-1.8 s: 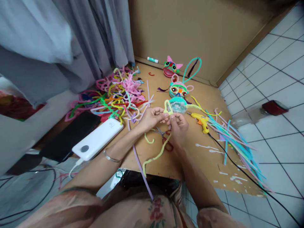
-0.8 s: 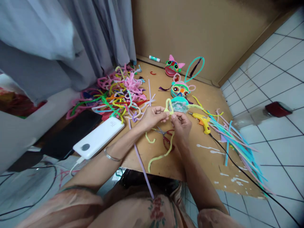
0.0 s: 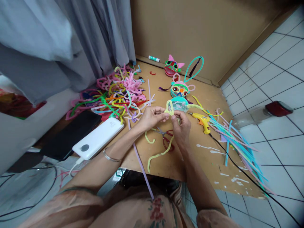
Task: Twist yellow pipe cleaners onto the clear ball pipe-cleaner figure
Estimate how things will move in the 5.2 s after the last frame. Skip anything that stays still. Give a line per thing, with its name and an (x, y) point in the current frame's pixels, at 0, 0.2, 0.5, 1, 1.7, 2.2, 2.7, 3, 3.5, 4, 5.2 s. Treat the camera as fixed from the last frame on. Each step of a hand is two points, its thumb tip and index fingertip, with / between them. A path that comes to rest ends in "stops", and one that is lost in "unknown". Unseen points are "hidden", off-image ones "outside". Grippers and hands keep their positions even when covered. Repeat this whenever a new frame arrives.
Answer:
long pale yellow pipe cleaner: (171, 113) (171, 114) (172, 114) (172, 115) (172, 116) (172, 112) (171, 112) (168, 112) (172, 119) (174, 131) (174, 116)
left hand: (173, 116)/(168, 117) (173, 116)/(168, 118) (173, 116)/(167, 119) (174, 118)/(168, 119) (175, 120)/(167, 121) (173, 118)/(168, 119) (169, 114)/(165, 117) (167, 112)/(163, 116) (169, 123)/(166, 125) (172, 137)/(165, 137) (176, 120)/(169, 121)
right hand: (173, 116)/(170, 115) (174, 116)/(170, 116) (175, 116)/(172, 117) (176, 115)/(172, 117) (174, 117)/(171, 119) (172, 116)/(171, 120) (169, 117)/(167, 119) (171, 118)/(168, 120) (175, 121)/(174, 126) (171, 117)/(176, 121) (172, 120)/(172, 123)

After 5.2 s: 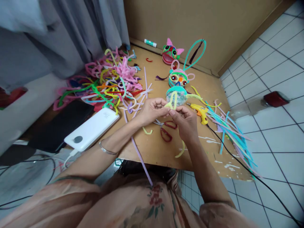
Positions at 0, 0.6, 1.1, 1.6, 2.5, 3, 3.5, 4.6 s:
long pale yellow pipe cleaner: (173, 105) (174, 105) (174, 103) (173, 104) (171, 107) (170, 107) (170, 107) (167, 106)
left hand: (174, 109)/(167, 111) (173, 109)/(171, 111) (174, 106)/(168, 109) (170, 104)/(167, 109) (168, 102)/(165, 109) (171, 101)/(164, 110) (170, 101)/(165, 109) (166, 104)/(165, 111)
right hand: (170, 110)/(171, 113) (172, 109)/(172, 113) (171, 109)/(171, 114) (170, 108)/(172, 112) (167, 111)/(170, 115) (166, 112)/(169, 116) (167, 111)/(170, 116) (163, 113)/(166, 118)

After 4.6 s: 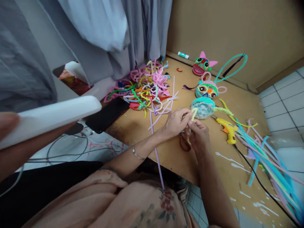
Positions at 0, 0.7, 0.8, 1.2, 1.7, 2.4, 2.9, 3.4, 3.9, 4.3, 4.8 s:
long pale yellow pipe cleaner: (193, 115) (191, 119) (191, 120) (188, 122) (192, 120) (193, 117) (195, 117) (197, 114) (198, 113) (192, 109) (192, 110)
left hand: (193, 114)/(190, 120) (194, 112)/(187, 120) (194, 112)/(188, 120) (194, 112)/(187, 120) (193, 109)/(188, 120) (196, 112)/(187, 119) (197, 113)/(189, 119) (199, 114)/(190, 120) (201, 118)/(192, 123) (195, 111)/(186, 118) (190, 113)/(185, 117)
right hand: (189, 121)/(190, 127) (186, 124)/(189, 131) (187, 124)/(189, 131) (186, 126)/(189, 133) (189, 124)/(192, 130) (192, 122)/(192, 127) (193, 122)/(193, 127) (196, 120)/(193, 124) (196, 121)/(194, 126) (192, 122)/(191, 127) (193, 123)/(192, 128)

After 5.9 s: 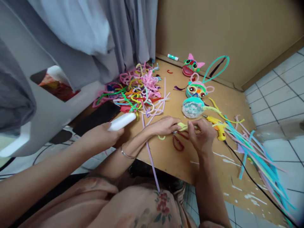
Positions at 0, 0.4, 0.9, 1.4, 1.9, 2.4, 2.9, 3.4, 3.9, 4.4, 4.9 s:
long pale yellow pipe cleaner: (183, 127) (191, 134) (189, 116) (187, 113) (187, 114) (189, 116) (193, 120) (188, 115) stops
left hand: (180, 128)/(176, 131) (189, 139)/(182, 139) (189, 121)/(187, 124) (189, 117)/(184, 120) (190, 118)/(184, 121) (191, 121)/(184, 125) (195, 125)/(188, 128) (190, 120)/(186, 122) (190, 120)/(185, 123) (192, 123)/(186, 127) (187, 117)/(184, 120)
right hand: (189, 122)/(190, 128) (196, 124)/(197, 130) (188, 121)/(188, 120) (187, 121)/(186, 117) (187, 120)/(186, 116) (192, 120)/(189, 117) (195, 119)/(191, 120) (191, 120)/(188, 120) (188, 120)/(186, 120) (193, 119)/(187, 123) (190, 120)/(186, 123)

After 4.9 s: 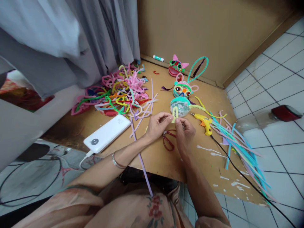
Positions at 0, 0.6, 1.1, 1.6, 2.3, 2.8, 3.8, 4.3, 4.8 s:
left hand: (174, 117)/(172, 120) (173, 116)/(173, 117) (173, 116)/(172, 118) (175, 120)/(173, 117) (173, 119)/(172, 119) (173, 118)/(171, 119) (170, 118)/(167, 119) (172, 122)/(170, 113) (153, 165)/(158, 165)

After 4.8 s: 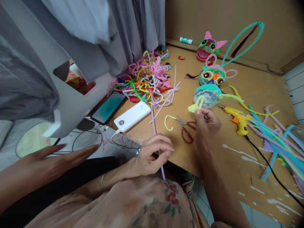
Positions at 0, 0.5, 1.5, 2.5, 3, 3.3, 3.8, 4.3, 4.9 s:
long pale yellow pipe cleaner: (197, 106) (186, 110) (200, 105) (198, 105) (193, 103) (189, 104) (190, 106) (192, 105) (191, 104)
left hand: (169, 152)/(174, 153) (167, 153)/(171, 154) (192, 95)/(193, 95) (198, 104)/(193, 111) (197, 105)/(192, 112) (192, 97)/(187, 106) (191, 95)/(185, 103) stops
right hand: (198, 111)/(196, 112) (188, 114)/(186, 114) (204, 109)/(198, 109) (199, 111)/(195, 114) (194, 111)/(191, 116) (202, 111)/(191, 115) (223, 112)/(210, 113) (207, 111)/(201, 111) (207, 111)/(200, 111)

